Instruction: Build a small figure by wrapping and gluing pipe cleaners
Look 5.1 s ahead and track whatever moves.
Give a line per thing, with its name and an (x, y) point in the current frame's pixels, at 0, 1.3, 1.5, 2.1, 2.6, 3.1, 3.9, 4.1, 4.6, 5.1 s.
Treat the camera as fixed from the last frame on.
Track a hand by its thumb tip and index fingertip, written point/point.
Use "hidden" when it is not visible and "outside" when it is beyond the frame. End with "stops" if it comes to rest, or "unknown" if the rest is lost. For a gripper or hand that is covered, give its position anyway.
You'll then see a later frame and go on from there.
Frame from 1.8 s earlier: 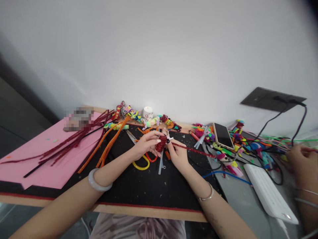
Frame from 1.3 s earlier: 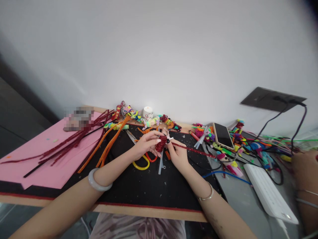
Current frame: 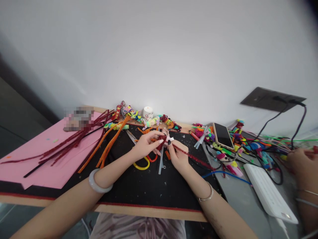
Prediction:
dark red pipe cleaner figure: (161, 140) (152, 131) (153, 132) (153, 134) (153, 134) (153, 132) (152, 131) (154, 132) (161, 140) (162, 143)
pale pink glue gun: (166, 136) (170, 139) (171, 139) (171, 139) (172, 139) (172, 138) (167, 137) (164, 141) (166, 145) (166, 145)
left hand: (163, 142)/(164, 136) (153, 129)/(152, 124) (154, 130)/(153, 124) (154, 131)/(154, 125) (154, 130)/(153, 124) (154, 130)/(153, 124) (153, 129)/(152, 124) (155, 132)/(155, 125) (161, 142)/(166, 136) (163, 141)/(166, 135)
right hand: (169, 144)/(167, 151) (166, 141)/(167, 140) (165, 142)/(167, 142) (166, 143)/(168, 144) (166, 142)/(168, 143) (167, 141)/(169, 144) (172, 144)/(172, 135) (171, 147)/(170, 136) (168, 145)/(170, 153) (172, 140)/(172, 150)

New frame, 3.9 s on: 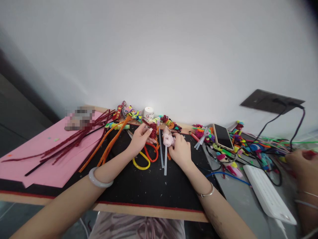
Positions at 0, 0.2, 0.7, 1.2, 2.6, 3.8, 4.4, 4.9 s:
dark red pipe cleaner figure: (153, 131) (155, 132) (162, 141) stops
pale pink glue gun: (167, 137) (165, 141) (167, 144) stops
left hand: (154, 129)/(153, 124) (156, 132)/(156, 125) (162, 142)/(167, 137) (163, 141)/(166, 136) (163, 142)/(166, 135) (163, 142)/(165, 135) (162, 142)/(165, 135) (162, 139)/(164, 135)
right hand: (172, 145)/(173, 135) (172, 147)/(171, 137) (169, 146)/(171, 154) (172, 140)/(173, 150) (172, 139)/(171, 148) stops

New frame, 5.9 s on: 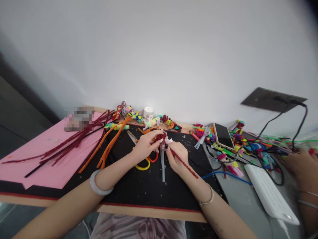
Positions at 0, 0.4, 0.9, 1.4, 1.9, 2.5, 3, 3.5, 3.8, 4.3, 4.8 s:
dark red pipe cleaner figure: (161, 137) (154, 131) (146, 123) (130, 113) (130, 115) (140, 123) (147, 125) (148, 127) (149, 127) (148, 127) (141, 121)
scissors with yellow and red handles: (142, 155) (142, 155) (142, 155) (141, 148) (163, 135) (162, 138) (162, 139) (162, 139) (162, 138) stops
left hand: (161, 141)/(164, 135) (154, 130)/(153, 124) (147, 122)/(145, 117) (131, 113)/(127, 108) (130, 113)/(126, 109) (141, 120)/(137, 116) (149, 125)/(146, 120) (150, 127)/(148, 123) (151, 127)/(149, 124) (151, 126)/(149, 124) (143, 121)/(139, 116)
right hand: (167, 148)/(164, 149) (168, 145)/(164, 142) (145, 162)/(146, 154) (149, 157)/(149, 152) (165, 143)/(167, 142) (164, 145)/(168, 140) (161, 146)/(168, 142) (162, 145)/(169, 142) (163, 145)/(170, 143) (165, 144)/(170, 144) (166, 143)/(169, 141)

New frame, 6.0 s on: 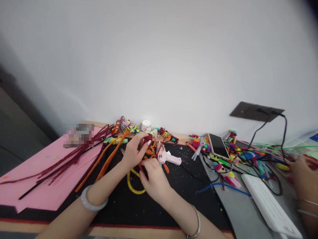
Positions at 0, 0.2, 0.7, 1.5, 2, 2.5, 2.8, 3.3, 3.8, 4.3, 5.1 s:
dark red pipe cleaner figure: (148, 140) (151, 144) (158, 150) stops
left hand: (148, 143)/(149, 136) (151, 147)/(152, 140) (157, 155)/(160, 148) (159, 153)/(160, 147) stops
right hand: (144, 171)/(139, 166) (158, 161)/(154, 159) (163, 154)/(161, 156) (164, 152)/(164, 153) stops

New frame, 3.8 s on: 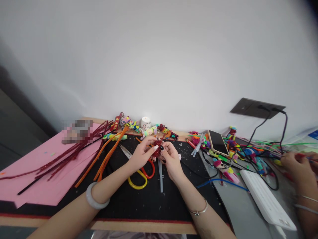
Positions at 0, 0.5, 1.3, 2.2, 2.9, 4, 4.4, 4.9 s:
dark red pipe cleaner figure: (158, 148) (157, 148) (158, 148) (157, 148) (156, 145) (148, 142) (151, 144) (148, 141)
pale pink glue gun: (179, 157) (179, 157) (179, 157) (179, 157) (179, 157) (179, 157) (179, 157) (169, 138)
left hand: (158, 147)/(158, 142) (158, 147)/(158, 142) (158, 147)/(157, 143) (157, 148)/(157, 143) (157, 143)/(156, 138) (148, 135)/(152, 135) (151, 137)/(153, 136) (148, 136)/(148, 135)
right hand: (162, 148)/(163, 148) (161, 148)/(164, 149) (162, 148)/(164, 149) (161, 148)/(163, 149) (168, 146)/(167, 146) (165, 128)/(161, 131) (171, 148)/(169, 139) (171, 153)/(169, 145)

